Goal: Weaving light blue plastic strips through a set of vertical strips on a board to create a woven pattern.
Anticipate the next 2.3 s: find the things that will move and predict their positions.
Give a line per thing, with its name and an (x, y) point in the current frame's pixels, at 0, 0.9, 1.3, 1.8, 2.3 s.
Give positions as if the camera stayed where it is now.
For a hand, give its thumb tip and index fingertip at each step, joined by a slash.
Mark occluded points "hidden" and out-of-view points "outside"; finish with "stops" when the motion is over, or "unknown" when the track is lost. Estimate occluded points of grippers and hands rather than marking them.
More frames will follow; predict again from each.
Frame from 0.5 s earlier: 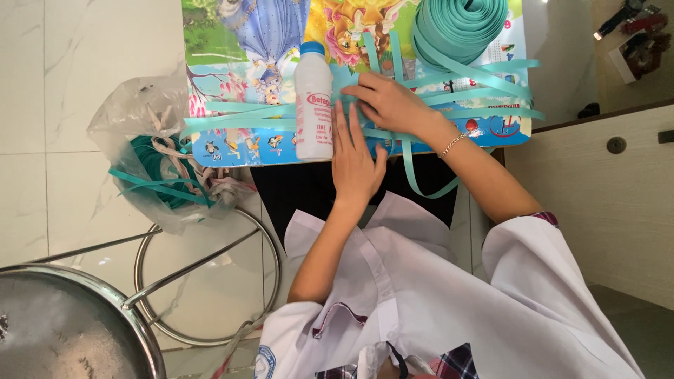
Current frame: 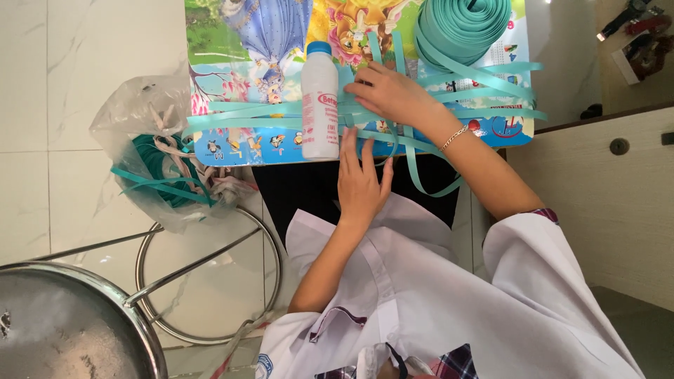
left hand: (387, 157)/(371, 138) (369, 162)/(364, 158) (365, 160)/(363, 155) (361, 157)/(368, 141) (379, 157)/(368, 151)
right hand: (359, 98)/(350, 91) (360, 96)/(346, 88) (361, 95)/(348, 89) (366, 81)/(345, 74) (388, 72)/(361, 56)

